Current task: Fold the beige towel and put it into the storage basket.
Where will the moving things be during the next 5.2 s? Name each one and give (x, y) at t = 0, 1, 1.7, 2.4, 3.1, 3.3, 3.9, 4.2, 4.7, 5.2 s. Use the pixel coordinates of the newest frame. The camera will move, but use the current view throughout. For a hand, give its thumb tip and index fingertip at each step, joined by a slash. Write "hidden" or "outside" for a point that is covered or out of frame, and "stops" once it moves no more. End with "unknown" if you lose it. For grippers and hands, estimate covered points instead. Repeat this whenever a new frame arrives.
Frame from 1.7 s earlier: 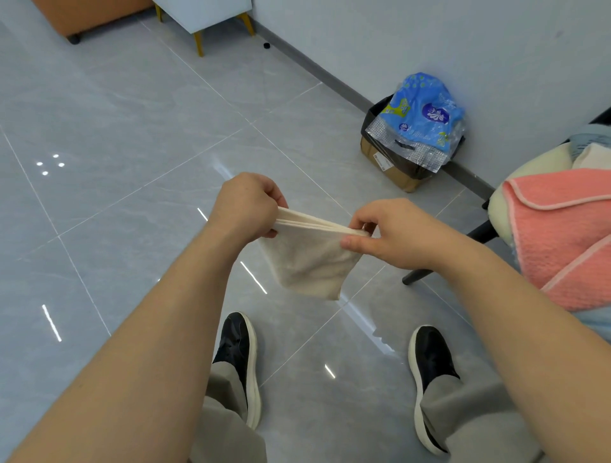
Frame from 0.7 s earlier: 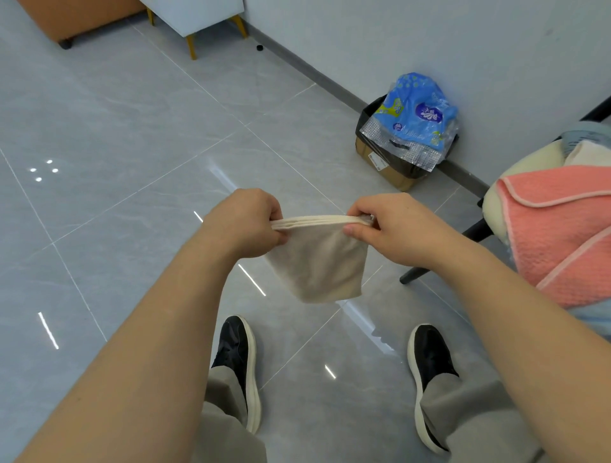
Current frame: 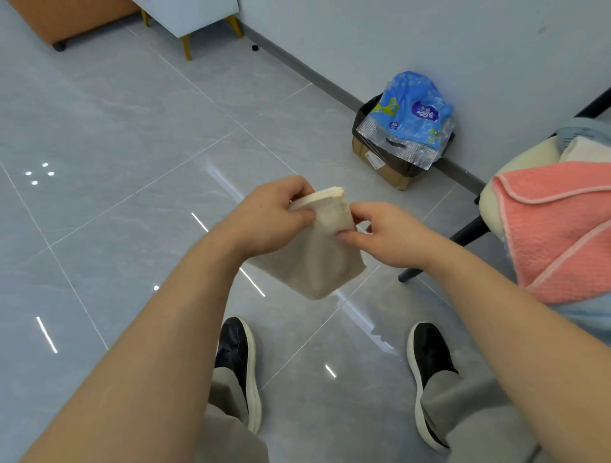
beige towel: (310, 248) (304, 221) (305, 224) (333, 206) (330, 200) (329, 233) (329, 192) (337, 204) (338, 179) (338, 218)
left hand: (311, 210)/(315, 203) (232, 175)/(237, 166) (224, 182)/(237, 176) (225, 213)/(232, 208) (239, 192)/(230, 184) (247, 222)/(242, 209) (234, 203)/(258, 174) (249, 192)/(253, 181) (238, 182)/(246, 148) (281, 211)/(274, 167)
right hand: (337, 234)/(339, 230) (387, 233)/(383, 215) (394, 224)/(388, 220) (418, 159)/(425, 166) (412, 191)/(419, 168) (412, 219)/(409, 187) (436, 218)/(406, 179) (419, 183)/(416, 177) (437, 168)/(438, 130) (395, 195)/(396, 152)

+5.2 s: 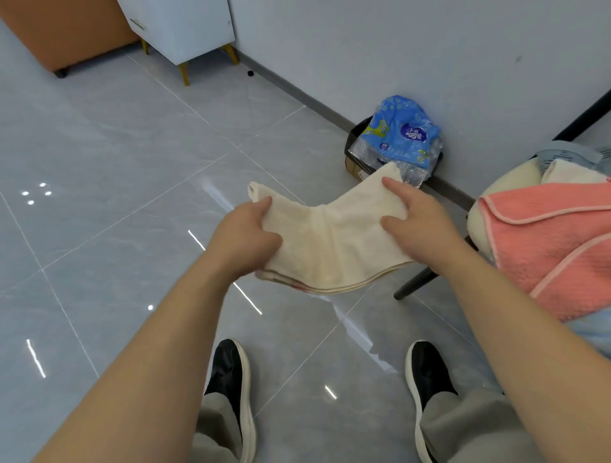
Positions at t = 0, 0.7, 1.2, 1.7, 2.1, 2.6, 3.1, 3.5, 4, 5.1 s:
beige towel: (329, 241) (322, 249) (318, 239) (327, 241) (334, 261) (285, 232) outside outside outside outside
left hand: (273, 235)/(267, 191) (316, 213)/(324, 200) (298, 216)/(309, 190) (280, 244)/(293, 223) (303, 216)/(291, 230) (231, 196)/(228, 226) outside outside outside outside
right hand: (384, 217)/(383, 176) (323, 246)/(321, 194) (345, 225)/(347, 215) (362, 201)/(352, 225) (361, 231)/(356, 251) (321, 263)/(319, 227) outside outside outside outside

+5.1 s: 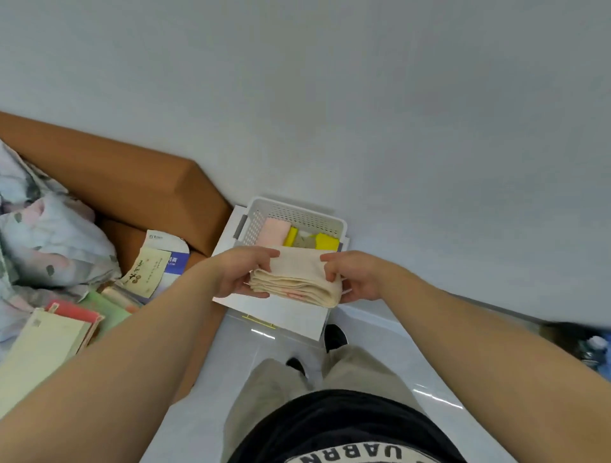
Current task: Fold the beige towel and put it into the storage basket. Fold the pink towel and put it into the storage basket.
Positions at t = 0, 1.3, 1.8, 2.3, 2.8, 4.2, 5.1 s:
beige towel: (296, 274) (301, 250) (312, 246) (312, 246) hidden hidden hidden
left hand: (266, 271)/(280, 258) (275, 264)/(292, 242) (302, 268)/(309, 263) outside outside outside outside
right hand: (330, 281)/(317, 262) (317, 263)/(324, 243) (334, 288)/(329, 276) outside outside outside outside

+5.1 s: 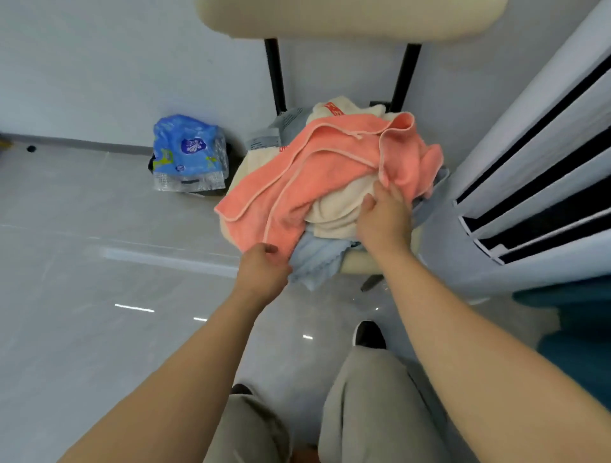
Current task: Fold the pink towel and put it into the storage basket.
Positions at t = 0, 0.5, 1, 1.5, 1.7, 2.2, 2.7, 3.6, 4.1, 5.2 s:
pink towel: (320, 172) (295, 225) (143, 418) (155, 348) (158, 324) (163, 325) (150, 313) (158, 325) (151, 333) (139, 325)
left hand: (284, 269)/(274, 253) (172, 292)/(186, 275) unknown
right hand: (370, 197)/(371, 191) (391, 160)/(372, 138) unknown

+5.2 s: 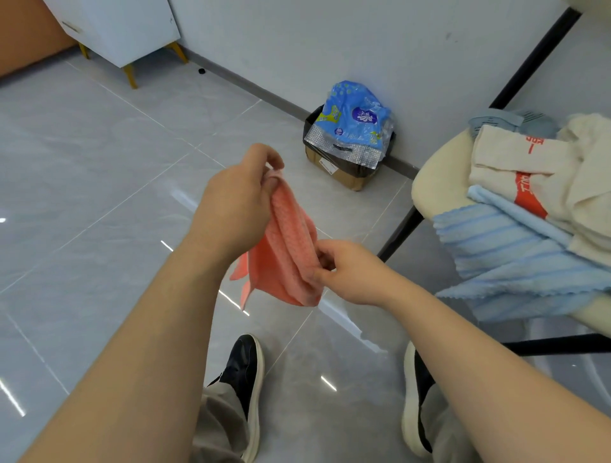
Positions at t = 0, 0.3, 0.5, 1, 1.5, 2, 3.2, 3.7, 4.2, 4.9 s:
pink towel: (284, 248) (277, 251) (274, 249) (278, 222) (298, 246) (305, 242) (304, 244) (309, 243) (305, 238) (324, 255)
left hand: (272, 174)/(279, 162) (238, 158)/(256, 150) (210, 154)/(232, 140) (165, 165)/(184, 153) (192, 191)/(213, 182) (206, 212)/(217, 188) (208, 200)/(227, 185) (201, 192)/(218, 188) (206, 188)/(214, 191) (255, 206)/(272, 200)
right hand: (305, 272)/(309, 268) (317, 312)/(324, 297) (336, 317)/(342, 310) (382, 219)/(380, 225) (395, 194)/(394, 208) (397, 232)/(400, 237) (380, 227)/(375, 235) (406, 210)/(401, 195) (394, 242)/(406, 242) (384, 244)/(367, 233)

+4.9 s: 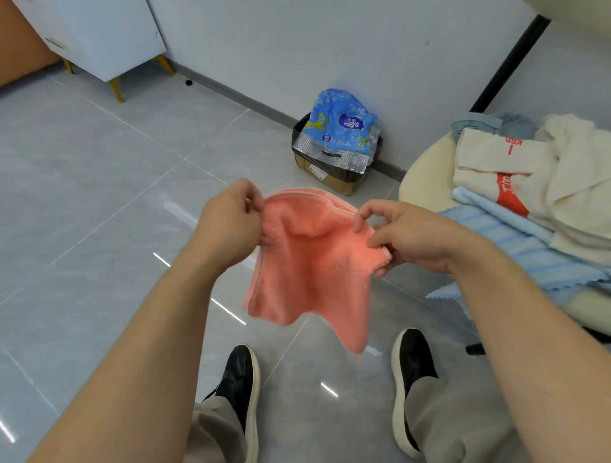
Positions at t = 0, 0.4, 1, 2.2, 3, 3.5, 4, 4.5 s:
pink towel: (315, 263) (323, 251) (297, 260) (318, 267) (306, 269) (311, 268) (310, 278) (310, 274)
left hand: (244, 216)/(261, 210) (326, 239)/(329, 224) (294, 224)/(303, 218) (300, 243)/(312, 246) (288, 231)/(293, 235) (289, 237)/(295, 238) (284, 252)/(287, 257) (276, 253)/(282, 257)
right hand: (373, 248)/(356, 239) (347, 236)/(336, 227) (349, 264)/(350, 259) (364, 243)/(357, 236) (369, 240)/(364, 234) (357, 251)/(362, 251) (372, 253)/(371, 262) (382, 245)/(363, 251)

